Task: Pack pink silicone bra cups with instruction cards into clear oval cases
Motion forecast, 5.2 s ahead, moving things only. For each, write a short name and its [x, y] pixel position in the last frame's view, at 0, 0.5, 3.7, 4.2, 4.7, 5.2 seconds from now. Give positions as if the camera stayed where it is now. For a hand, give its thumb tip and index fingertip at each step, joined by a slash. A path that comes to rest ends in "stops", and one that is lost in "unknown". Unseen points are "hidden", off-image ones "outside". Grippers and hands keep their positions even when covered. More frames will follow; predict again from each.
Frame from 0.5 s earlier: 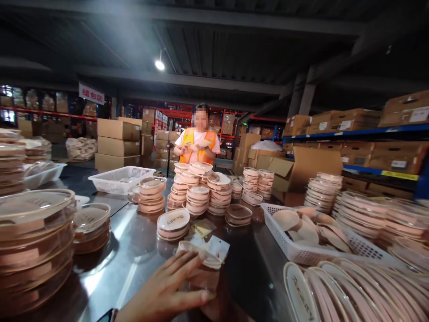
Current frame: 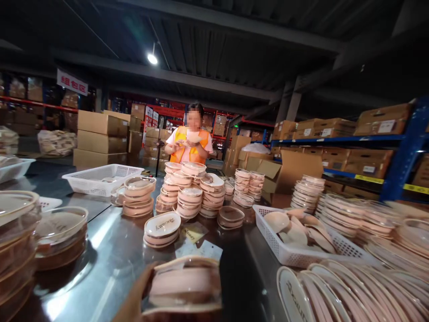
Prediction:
clear oval case with logo lid: [182, 286] [162, 265] [129, 252] [138, 262] stops
pink silicone bra cups: [182, 284] [162, 265] [203, 245] [182, 289] [169, 320] [155, 314]
instruction card packet: hidden hidden [238, 226] [224, 228] [199, 248] [203, 250]
left hand: [160, 315]/[160, 261] [142, 273]/[150, 243] [107, 233]/[109, 237] [148, 269]/[152, 253] [176, 318]/outside [144, 272]/[177, 305]

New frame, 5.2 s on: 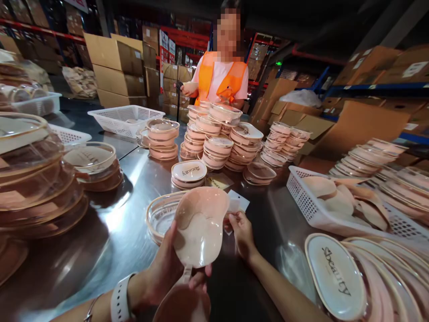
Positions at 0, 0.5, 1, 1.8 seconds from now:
pink silicone bra cups: [192, 255] [192, 254] [189, 295] [211, 210]
instruction card packet: [235, 203] [242, 201] [206, 230] [185, 207]
left hand: [178, 217]/[214, 252] [177, 214]/[213, 245] [198, 226]/[218, 260] [199, 228]/[204, 226]
right hand: [228, 212]/[228, 215] [241, 210]/[237, 208] [216, 251]/[205, 245] [219, 237]/[233, 208]

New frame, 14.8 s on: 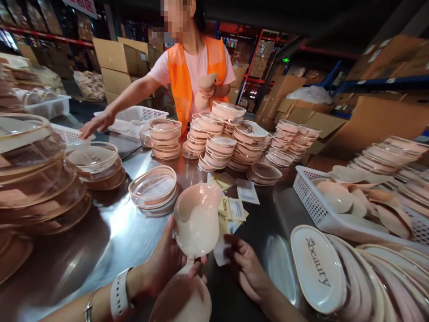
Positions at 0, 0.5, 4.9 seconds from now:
instruction card packet: [224, 241] [224, 253] hidden

